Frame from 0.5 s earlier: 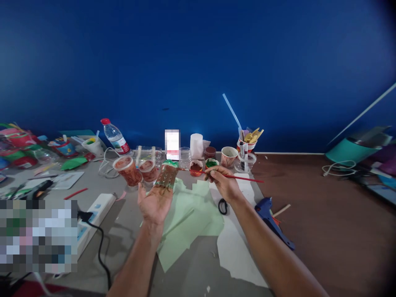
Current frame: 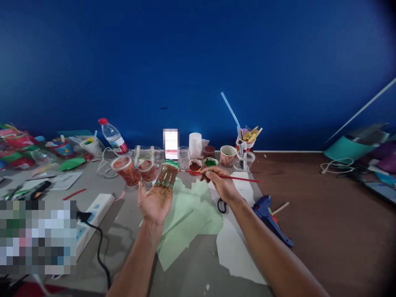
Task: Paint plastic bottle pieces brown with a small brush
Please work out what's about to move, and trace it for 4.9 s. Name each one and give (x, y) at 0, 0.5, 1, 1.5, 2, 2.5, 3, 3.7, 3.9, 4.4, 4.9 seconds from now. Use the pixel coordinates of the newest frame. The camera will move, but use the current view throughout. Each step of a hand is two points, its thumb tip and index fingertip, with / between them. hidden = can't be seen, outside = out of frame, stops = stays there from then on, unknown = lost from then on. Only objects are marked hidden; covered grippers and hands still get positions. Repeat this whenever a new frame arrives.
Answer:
clear plastic bottle piece with green trim: (168, 176) (167, 176) (169, 176) (168, 175) (166, 174) (186, 183) (193, 185) (194, 184) (192, 181) (171, 175) (169, 174)
small red paintbrush: (220, 176) (220, 177) (221, 177) (219, 177) (219, 175) (227, 176) (223, 179) (220, 177) (220, 177) (231, 174) (222, 176)
left hand: (141, 181)/(160, 168) (147, 180)/(163, 169) (145, 179)/(163, 169) (140, 183)/(157, 170) (139, 182)/(152, 168) (158, 181)/(177, 174) (164, 182)/(187, 181) (175, 192)/(190, 176) (163, 183)/(181, 175) (142, 180)/(158, 166) (139, 180)/(155, 165)
right hand: (206, 173)/(202, 173) (205, 174)/(200, 174) (204, 174)/(199, 175) (206, 175)/(201, 176) (209, 174)/(206, 174) (211, 168)/(202, 165) (206, 177)/(200, 166) (203, 171)/(198, 170) (205, 170)/(199, 165) (217, 164)/(208, 169) (211, 170)/(205, 175)

